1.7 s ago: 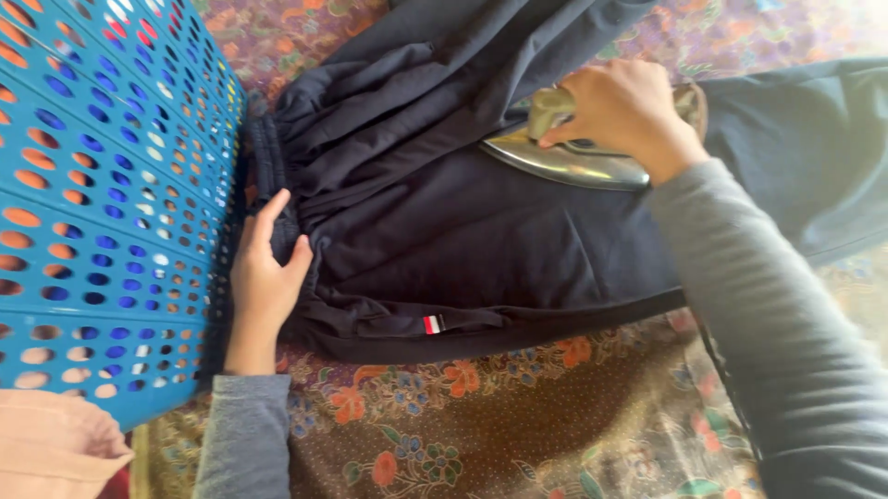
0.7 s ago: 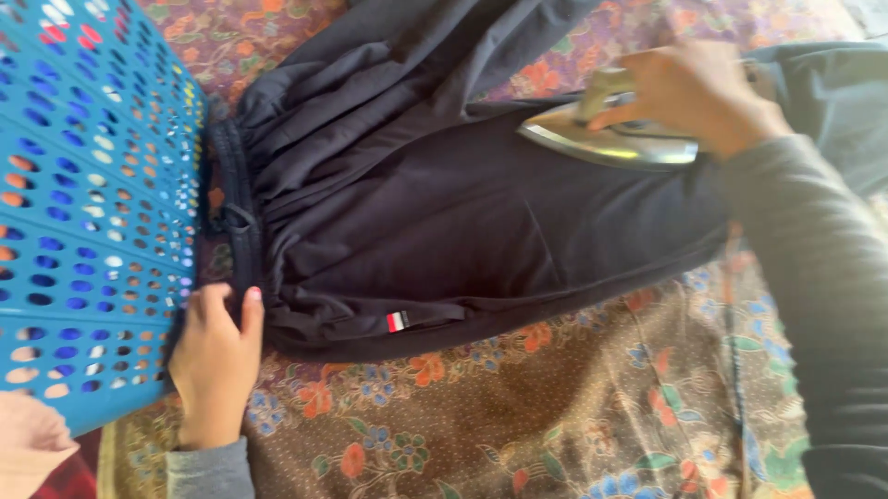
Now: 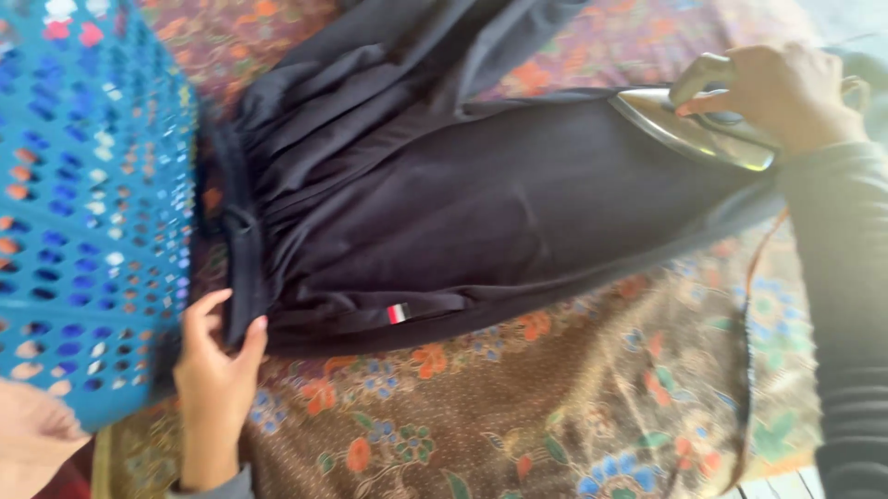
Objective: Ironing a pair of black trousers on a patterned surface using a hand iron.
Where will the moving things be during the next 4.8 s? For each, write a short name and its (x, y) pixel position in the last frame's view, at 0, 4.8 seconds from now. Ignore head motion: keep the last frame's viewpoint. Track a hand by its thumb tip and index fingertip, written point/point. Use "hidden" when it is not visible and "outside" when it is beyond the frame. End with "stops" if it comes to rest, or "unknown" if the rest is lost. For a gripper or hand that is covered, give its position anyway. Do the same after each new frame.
metal clothes iron: (728, 118) (840, 291)
black trousers: (444, 187) (498, 209)
left hand: (260, 321)/(222, 296) (711, 281)/(715, 236)

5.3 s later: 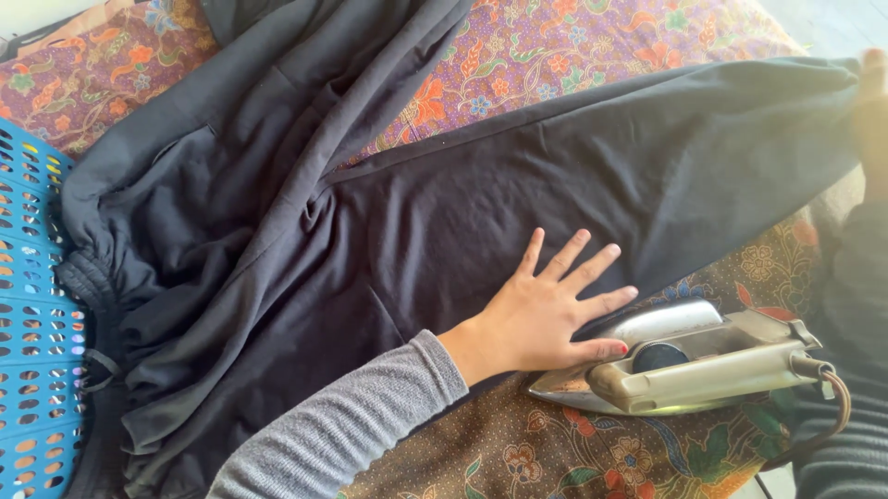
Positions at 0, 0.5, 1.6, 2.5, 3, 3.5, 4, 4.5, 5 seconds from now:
metal clothes iron: (676, 360) (676, 360) (625, 253) (676, 227) (522, 256) (600, 185) (493, 181) (557, 147) (513, 155)
left hand: (619, 358)/(629, 293) (503, 337)/(508, 319) outside (497, 411)/(509, 383) (506, 408)/(518, 378) (508, 408)/(522, 379) (506, 407)/(520, 380) (510, 403)/(524, 376) (501, 413)/(514, 384)

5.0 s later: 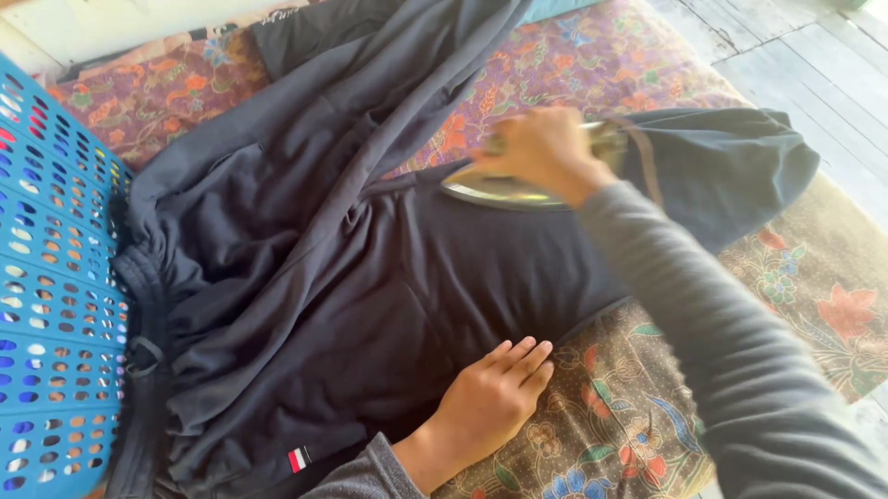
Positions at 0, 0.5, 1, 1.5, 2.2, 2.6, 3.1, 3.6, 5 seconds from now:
metal clothes iron: (534, 169) (672, 144) (633, 152) (691, 150) (720, 140) (643, 150) (737, 140) (711, 168) (621, 268)
left hand: (535, 393)/(546, 366) (537, 389)/(547, 362) (534, 383)/(551, 344) (536, 380)/(548, 342) (538, 383)/(549, 345) stops
right hand: (471, 165)/(504, 139) (610, 116)/(644, 109) (582, 128)/(614, 117) (645, 125)/(674, 120) (673, 113)/(705, 114) (594, 122)/(624, 110) (687, 114)/(716, 107) (672, 155)/(699, 133) (580, 275)/(601, 257)

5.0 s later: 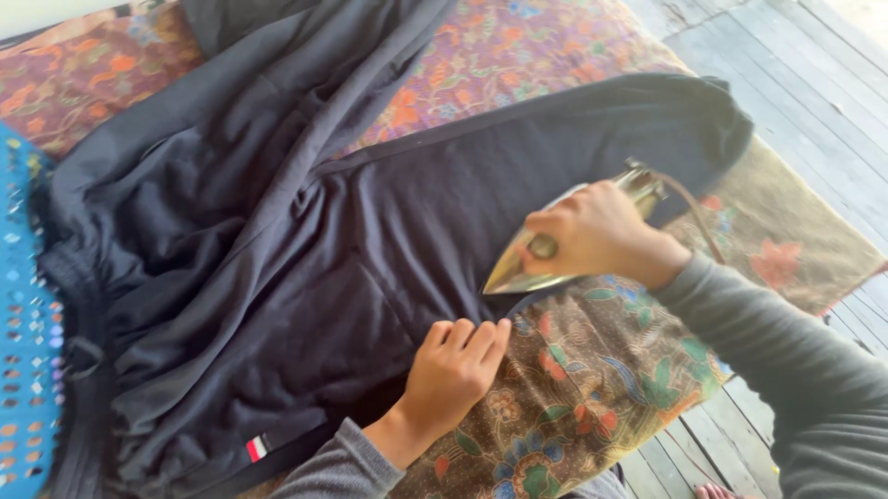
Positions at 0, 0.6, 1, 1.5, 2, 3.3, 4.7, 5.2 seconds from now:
metal clothes iron: (569, 238) (653, 178) (583, 211) (653, 130) (623, 116) (596, 118) (383, 165) (476, 177)
left hand: (493, 351)/(506, 319) (489, 349)/(505, 314) (484, 351)/(496, 322) (490, 351)/(495, 328) (492, 353)/(500, 327) (485, 371)/(495, 340) (318, 259)/(303, 229) (313, 361)/(307, 307)
right hand: (531, 246)/(551, 229) (611, 179)/(634, 155) (550, 210)/(578, 204) (618, 106)/(643, 104) (590, 101)/(613, 92) (560, 92)/(576, 81) (301, 153)/(338, 138) (415, 183)/(442, 155)

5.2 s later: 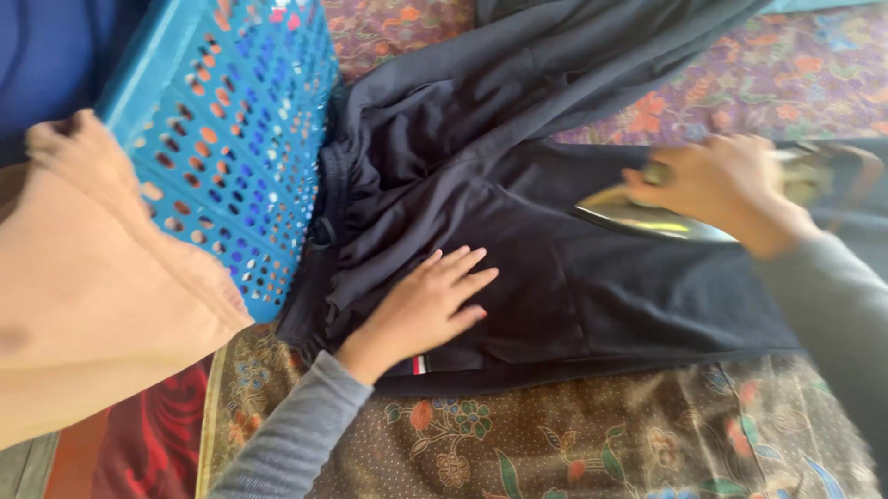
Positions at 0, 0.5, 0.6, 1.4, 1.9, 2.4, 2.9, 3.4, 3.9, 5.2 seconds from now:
metal clothes iron: (694, 198) (551, 199) (534, 196) (517, 193) (604, 188) (521, 184) (663, 215) (564, 249) (641, 292) (616, 317)
left hand: (480, 311)/(492, 264) (361, 211)/(340, 165) (352, 205)/(344, 161) (389, 216)/(338, 136) (343, 208)/(342, 154) (558, 379)/(562, 307) (547, 383)/(559, 348) (542, 393)/(552, 374) (531, 407)/(545, 375) (329, 319)/(318, 276)
right hand: (624, 187)/(661, 167) (484, 182)/(517, 167) (469, 177)/(503, 170) (446, 178)/(481, 169) (538, 172)/(576, 160) (459, 163)/(493, 154) (592, 198)/(629, 191) (491, 240)/(529, 231) (564, 279)/(602, 272) (548, 338)/(560, 299)

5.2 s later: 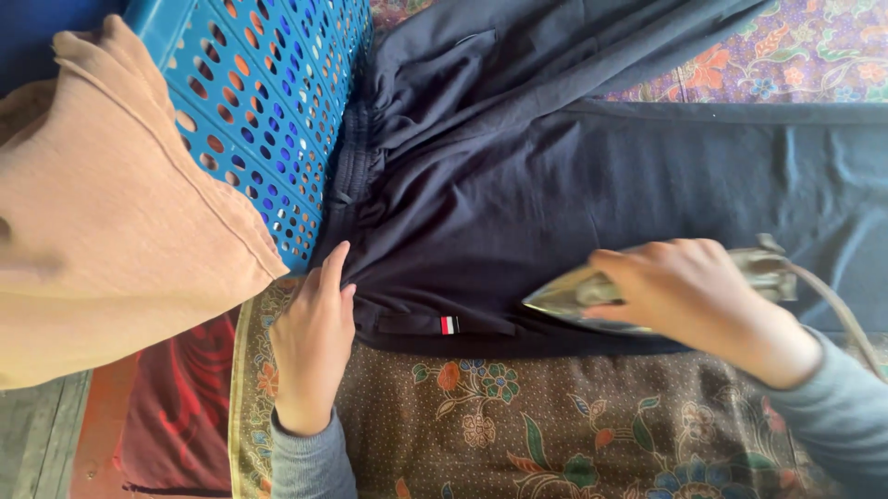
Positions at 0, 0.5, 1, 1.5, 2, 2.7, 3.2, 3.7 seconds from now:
metal clothes iron: (655, 291) (529, 289) (653, 291) (572, 251) (582, 168) (685, 274) (659, 198) (779, 249)
left hand: (351, 287)/(340, 242) (352, 277)/(332, 243) (549, 380)/(534, 350) (559, 393)/(547, 345) (595, 381)/(587, 352) (587, 355)/(593, 337) (617, 364)/(602, 350) (613, 366)/(636, 347)
right hand: (580, 311)/(594, 271) (478, 313)/(495, 278) (583, 311)/(604, 269) (517, 272)/(535, 236) (524, 177)/(550, 139) (621, 294)/(640, 256) (604, 211)/(628, 175) (696, 254)/(747, 222)

